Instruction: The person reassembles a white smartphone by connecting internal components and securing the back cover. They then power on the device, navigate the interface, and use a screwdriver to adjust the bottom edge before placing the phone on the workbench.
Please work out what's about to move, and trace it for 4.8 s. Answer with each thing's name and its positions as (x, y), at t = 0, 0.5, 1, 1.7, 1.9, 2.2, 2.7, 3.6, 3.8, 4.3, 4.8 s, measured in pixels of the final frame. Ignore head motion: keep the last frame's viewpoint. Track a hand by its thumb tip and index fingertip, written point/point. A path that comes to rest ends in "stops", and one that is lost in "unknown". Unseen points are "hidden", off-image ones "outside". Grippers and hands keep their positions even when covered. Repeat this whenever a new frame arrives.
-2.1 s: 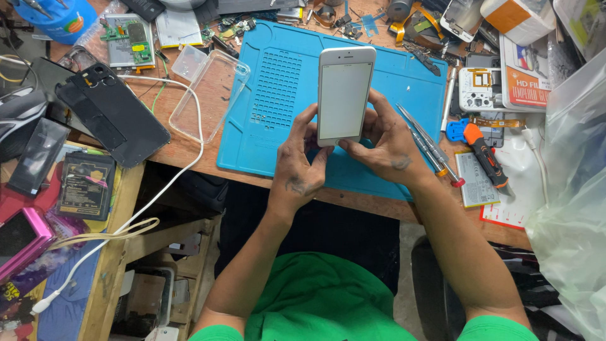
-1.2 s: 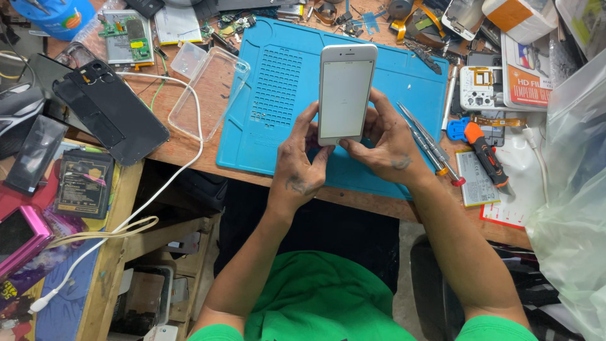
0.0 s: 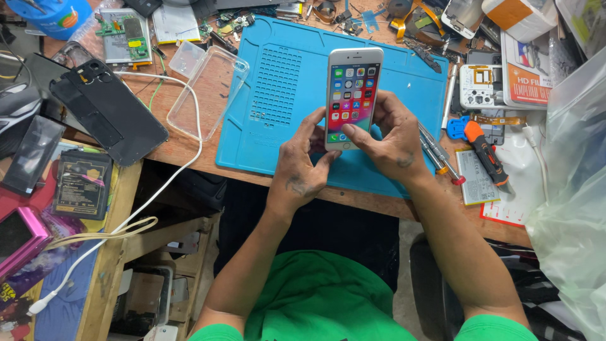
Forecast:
white smartphone: (352, 99) (350, 97) (352, 97) (372, 109) (371, 109) (371, 109) (370, 109) (360, 100) stops
left hand: (338, 154)/(328, 106) (340, 151)/(326, 105) (340, 152)/(329, 103) (349, 161)/(347, 113) (347, 160)/(346, 114) (344, 159)/(348, 115) (346, 164)/(340, 97) (345, 156)/(333, 103) stops
right hand: (345, 128)/(356, 96) (367, 117)/(359, 91) (359, 113)/(358, 92) (391, 88)/(387, 86) (405, 87)/(389, 82) (409, 91)/(389, 82) (404, 92)/(390, 72) (364, 125)/(368, 84) (363, 126)/(369, 86) (353, 139)/(365, 82) (364, 129)/(369, 87)

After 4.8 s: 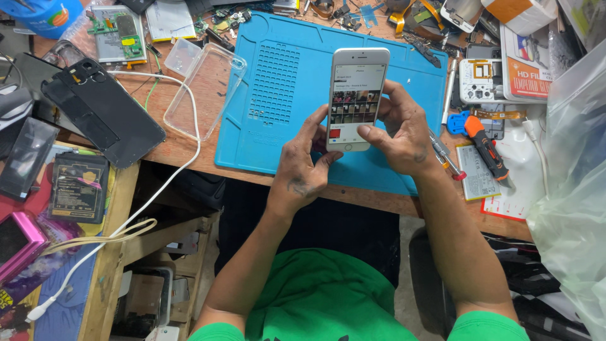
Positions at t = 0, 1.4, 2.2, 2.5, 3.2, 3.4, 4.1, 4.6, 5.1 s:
white smartphone: (357, 99) (371, 110) (371, 111) (371, 110) (371, 110) (370, 110) (368, 107) stops
left hand: (341, 156)/(330, 102) (346, 164)/(346, 110) (345, 165)/(346, 109) (347, 165)/(345, 108) (347, 165)/(344, 108) (346, 164)/(344, 108) (347, 164)/(341, 107) stops
right hand: (362, 129)/(366, 86) (406, 88)/(385, 96) (421, 85)/(388, 93) (416, 86)/(387, 94) (403, 91)/(385, 96) (410, 91)/(386, 92) (393, 111)/(385, 85) (379, 129)/(381, 78) (382, 138)/(381, 77)

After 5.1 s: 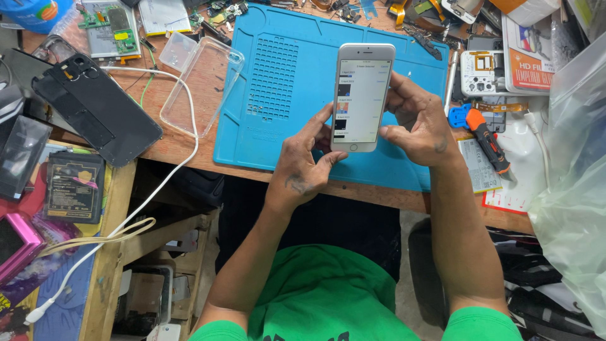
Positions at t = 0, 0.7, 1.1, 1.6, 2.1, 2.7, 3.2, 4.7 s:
right hand: (380, 131)/(378, 69) (378, 137)/(377, 70) (376, 129)/(377, 70) (380, 124)/(376, 69) (371, 115)/(373, 71) (370, 132)/(368, 82) (396, 91)/(385, 83) (390, 94)/(384, 81)

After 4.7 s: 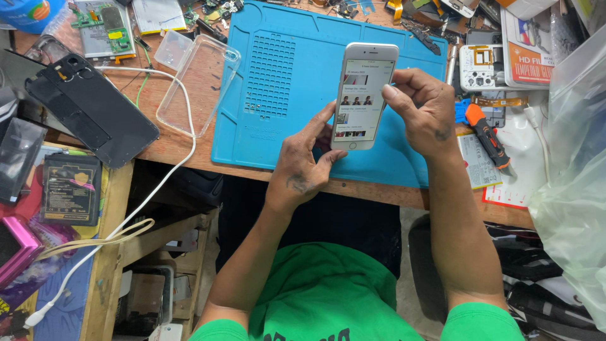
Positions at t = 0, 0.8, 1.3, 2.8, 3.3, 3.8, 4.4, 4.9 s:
right hand: (388, 91)/(382, 77) (375, 119)/(376, 67) (385, 86)/(380, 83) (379, 114)/(377, 79) (382, 96)/(378, 84) (382, 119)/(376, 76) (372, 120)/(373, 76) (378, 101)/(375, 83)

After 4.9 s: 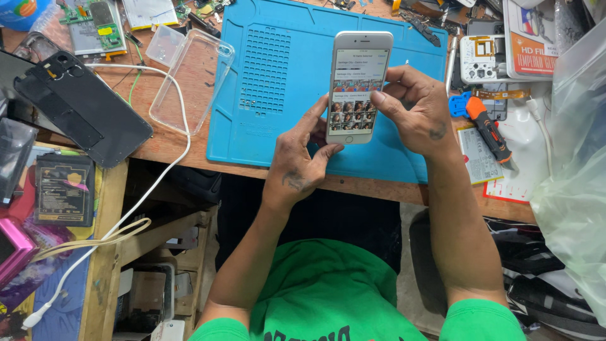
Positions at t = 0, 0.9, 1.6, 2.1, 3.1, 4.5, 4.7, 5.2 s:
white smartphone: (359, 87) (366, 93) (345, 78) (348, 79) (338, 82) (110, 83) outside (75, 19)
left hand: (342, 149)/(329, 90) (343, 152)/(336, 93) (340, 142)/(318, 87) (340, 142)/(320, 86) (335, 141)/(316, 94) (167, 147)/(113, 106) (88, 133)/(16, 97) (114, 67)/(83, 39)
right hand: (375, 97)/(373, 78) (400, 75)/(385, 84) (365, 130)/(358, 91) (362, 125)/(358, 95) (356, 132)/(351, 91) (346, 122)/(349, 92) stops

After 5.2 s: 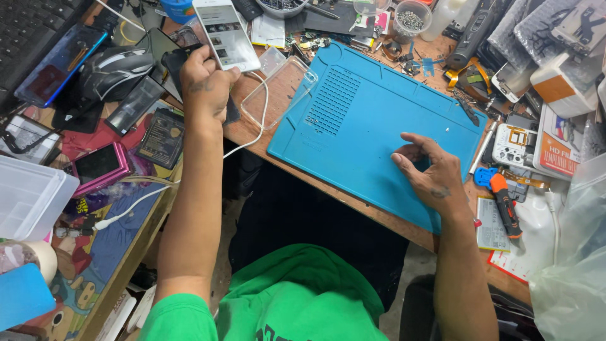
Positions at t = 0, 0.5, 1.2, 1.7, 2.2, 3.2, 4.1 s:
translucent plastic organizer box: (28, 200) (28, 200) (28, 200) (28, 200) (28, 200) (94, 155) (388, 122)
left hand: (235, 68)/(222, 44) (233, 58)/(211, 35) (246, 56)/(237, 42) (254, 135)/(236, 99) (77, 225)/(7, 182) (133, 232)/(120, 201) (360, 166)/(396, 152)
right hand: (394, 157)/(403, 135) (394, 158)/(403, 136) (393, 159)/(402, 136) (394, 158)/(401, 135) (392, 154)/(400, 133) (419, 164)/(431, 143) (426, 155)/(425, 117)

